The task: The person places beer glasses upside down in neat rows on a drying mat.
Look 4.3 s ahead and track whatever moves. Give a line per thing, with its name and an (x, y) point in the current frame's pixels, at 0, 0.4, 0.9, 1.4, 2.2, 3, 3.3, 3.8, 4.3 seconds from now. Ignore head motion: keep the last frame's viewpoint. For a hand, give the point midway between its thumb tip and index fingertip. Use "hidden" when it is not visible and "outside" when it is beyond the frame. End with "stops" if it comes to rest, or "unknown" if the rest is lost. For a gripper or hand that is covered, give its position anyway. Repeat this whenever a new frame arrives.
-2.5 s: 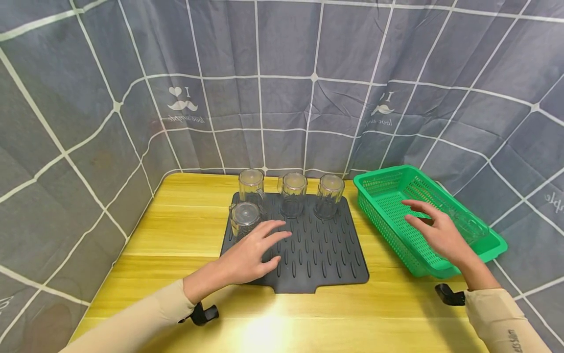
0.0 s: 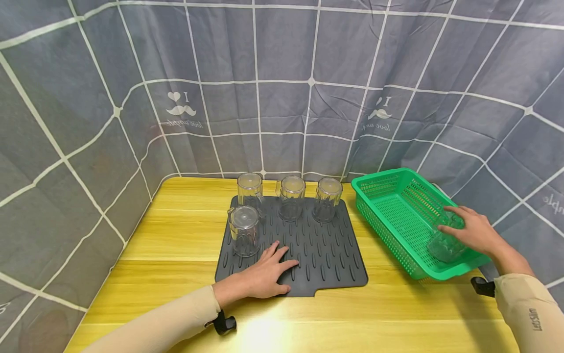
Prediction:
clear beer glass with handle: (451, 240) (450, 239) (450, 240) (445, 238) (432, 223) (420, 209) (415, 206) (404, 206) (393, 213)
right hand: (439, 216) (442, 221) (443, 221) (439, 219) (433, 206) (430, 192) (429, 189) (420, 192) (408, 198)

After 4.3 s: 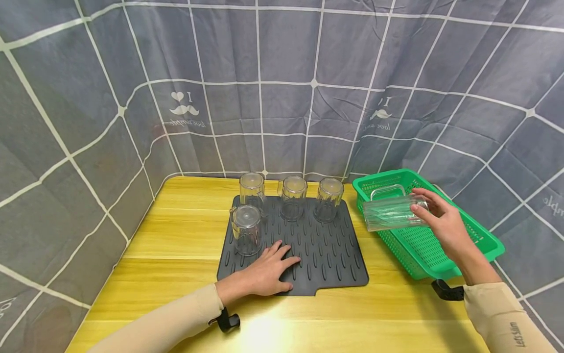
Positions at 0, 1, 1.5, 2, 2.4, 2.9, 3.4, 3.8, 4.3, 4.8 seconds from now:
clear beer glass with handle: (395, 213) (366, 222) (355, 227) (344, 233) (335, 237) (326, 239) (324, 239) (322, 240) (318, 242) (314, 241)
left hand: (294, 273) (295, 268) (298, 255) (305, 242) (306, 238) (305, 238) (304, 239) (303, 240) (301, 245) (297, 242)
right hand: (410, 198) (380, 209) (369, 214) (357, 219) (348, 222) (340, 224) (337, 225) (335, 226) stops

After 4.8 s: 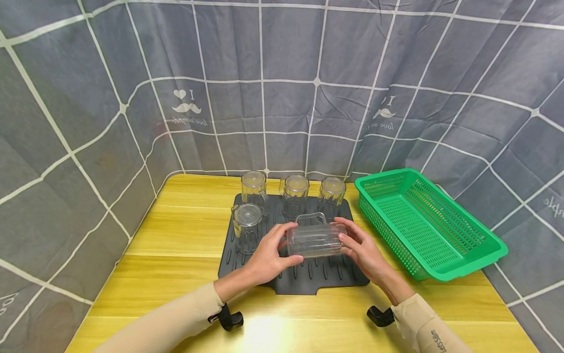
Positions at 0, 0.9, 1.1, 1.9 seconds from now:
clear beer glass with handle: (316, 240) (301, 234) (298, 232) (296, 230)
left hand: (299, 242) (289, 227) (288, 225) (298, 219)
right hand: (334, 227) (340, 231) (340, 232) (343, 236)

